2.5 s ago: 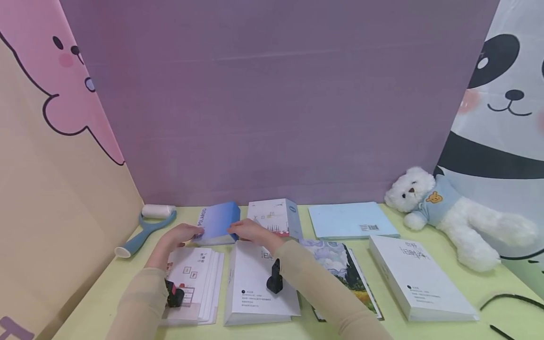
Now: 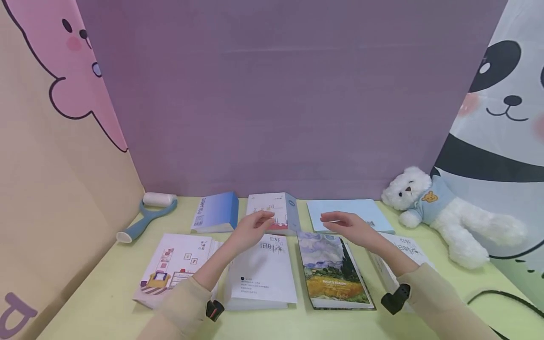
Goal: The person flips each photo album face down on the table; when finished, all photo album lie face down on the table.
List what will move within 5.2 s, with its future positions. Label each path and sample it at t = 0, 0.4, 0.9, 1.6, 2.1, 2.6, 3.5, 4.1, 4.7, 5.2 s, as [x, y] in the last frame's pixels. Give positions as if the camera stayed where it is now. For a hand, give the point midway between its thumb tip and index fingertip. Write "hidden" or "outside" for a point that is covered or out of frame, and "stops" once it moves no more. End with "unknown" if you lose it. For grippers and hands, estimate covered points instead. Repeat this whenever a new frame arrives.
thick white photo album: [410, 268] [410, 268] [410, 268] [410, 268] [404, 267] [403, 267] [405, 264] [399, 251] [401, 247] [408, 249]
left hand: [285, 216] [319, 223] [355, 235] [386, 257] [393, 267] [393, 265] [392, 259] [388, 244] [393, 239] [405, 252]
right hand: [332, 219] [358, 227] [382, 244] [403, 269] [405, 276] [406, 282] [410, 269] [414, 252] [418, 243] [430, 241]

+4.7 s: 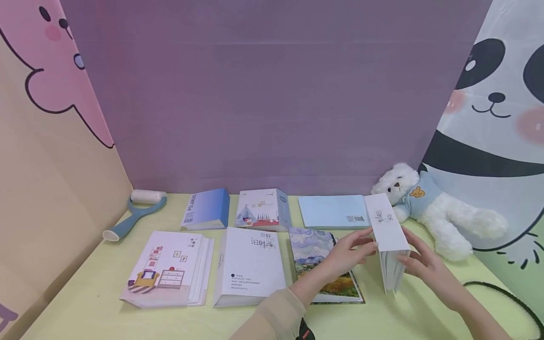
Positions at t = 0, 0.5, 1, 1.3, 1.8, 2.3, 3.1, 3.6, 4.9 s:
thick white photo album: [388, 242] [395, 243] [402, 247] [403, 249] [402, 256] [401, 259] stops
left hand: [382, 234] [393, 247] [398, 258] [398, 264] [395, 268] [397, 275] [397, 280] [396, 278] [325, 237]

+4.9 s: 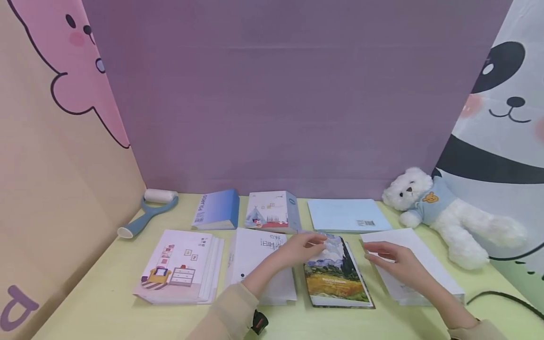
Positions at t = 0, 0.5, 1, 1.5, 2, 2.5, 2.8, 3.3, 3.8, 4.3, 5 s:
landscape painting photo album: [336, 269] [336, 269] [334, 268] [334, 268] [333, 266] [330, 257] [329, 253] [329, 249] [330, 248] [335, 250] [348, 251]
left hand: [335, 240] [313, 241] [312, 249] [314, 252] [315, 245] [318, 231] [317, 231] [322, 231] [323, 231] [329, 235] [342, 241]
right hand: [371, 248] [351, 256] [345, 260] [345, 263] [344, 259] [343, 250] [341, 245] [342, 239] [345, 237] [351, 240] [367, 233]

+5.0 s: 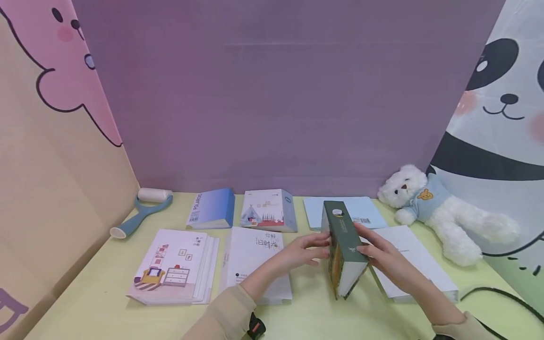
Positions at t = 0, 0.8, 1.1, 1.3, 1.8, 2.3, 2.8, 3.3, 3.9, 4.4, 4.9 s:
landscape painting photo album: [343, 249] [352, 256] [349, 258] [346, 260] [342, 261] [339, 262] [333, 264] stops
left hand: [338, 240] [343, 252] [339, 255] [332, 255] [323, 257] [323, 263] [321, 261] unknown
right hand: [362, 232] [375, 235] [375, 239] [373, 240] [369, 246] [368, 252] [363, 259] [363, 258] [361, 259] [357, 255] [354, 254]

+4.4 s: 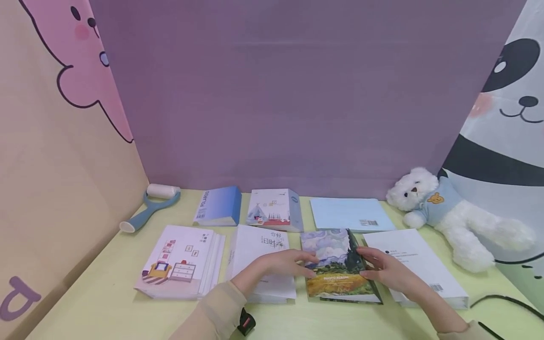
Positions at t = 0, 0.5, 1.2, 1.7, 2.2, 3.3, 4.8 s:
left hand: [327, 264] [327, 261] [301, 240] [267, 232] [249, 239] [247, 248] [247, 240]
right hand: [363, 258] [360, 256] [332, 245] [306, 246] [284, 248] [279, 259] [278, 256]

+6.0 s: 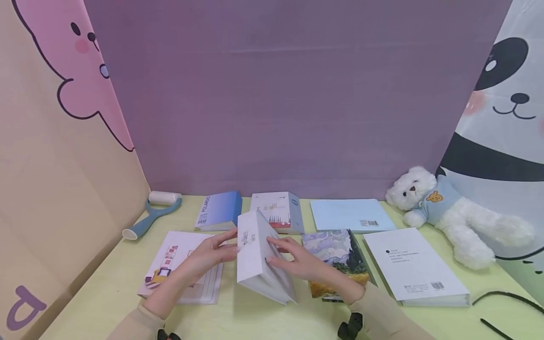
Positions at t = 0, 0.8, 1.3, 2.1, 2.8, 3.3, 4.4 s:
thick white photo album: [262, 257] [263, 250] [274, 248] [294, 249] [289, 254] [269, 260] [260, 264]
left hand: [252, 236] [260, 226] [272, 230] [288, 248] [281, 252] [259, 249] [247, 257]
right hand: [279, 245] [281, 234] [291, 230] [313, 226] [312, 233] [299, 246] [292, 255]

